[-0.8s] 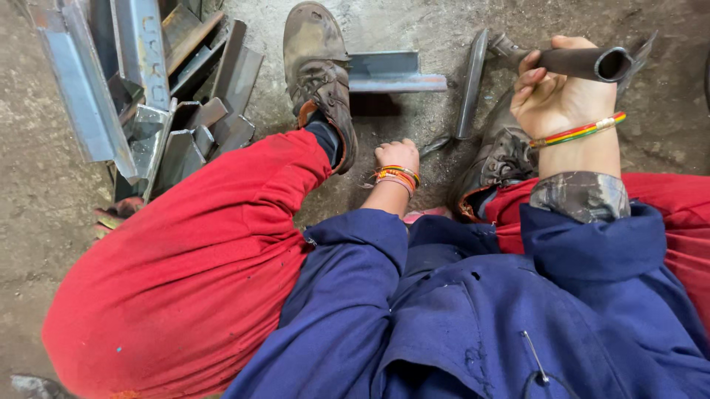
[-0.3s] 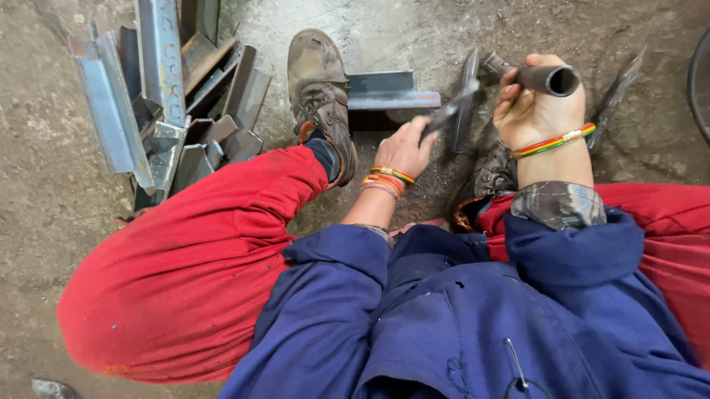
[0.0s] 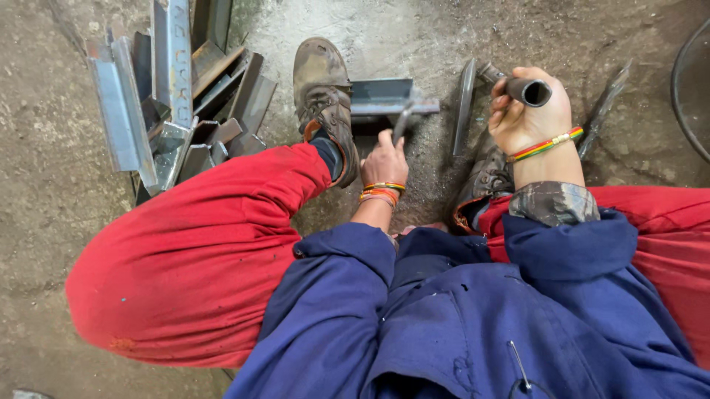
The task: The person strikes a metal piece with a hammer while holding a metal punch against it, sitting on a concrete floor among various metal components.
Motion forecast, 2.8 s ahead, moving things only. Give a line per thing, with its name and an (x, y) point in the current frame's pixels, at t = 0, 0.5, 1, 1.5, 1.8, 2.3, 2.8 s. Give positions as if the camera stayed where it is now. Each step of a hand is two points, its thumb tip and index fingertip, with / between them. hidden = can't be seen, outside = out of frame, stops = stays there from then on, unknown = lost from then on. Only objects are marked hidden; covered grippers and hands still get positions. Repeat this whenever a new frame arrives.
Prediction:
hammer with metal pipe handle: (514, 85) (508, 87) (486, 129) (492, 121) (511, 91) (474, 68) (448, 101)
steel punch: (403, 119) (408, 111) (409, 107) (410, 107) (406, 99) (402, 110) (405, 101)
left hand: (403, 138)/(392, 131) (404, 121)/(395, 119) (406, 122)/(392, 111) (405, 109)/(398, 102) (421, 98)/(407, 93) (421, 105)/(412, 97) (417, 100)/(410, 96)
right hand: (522, 68)/(516, 78) (516, 72)/(509, 82) (485, 99)/(480, 108) (496, 86)/(489, 102) (510, 53)/(521, 48) (480, 99)/(507, 76) (457, 130)/(472, 103)

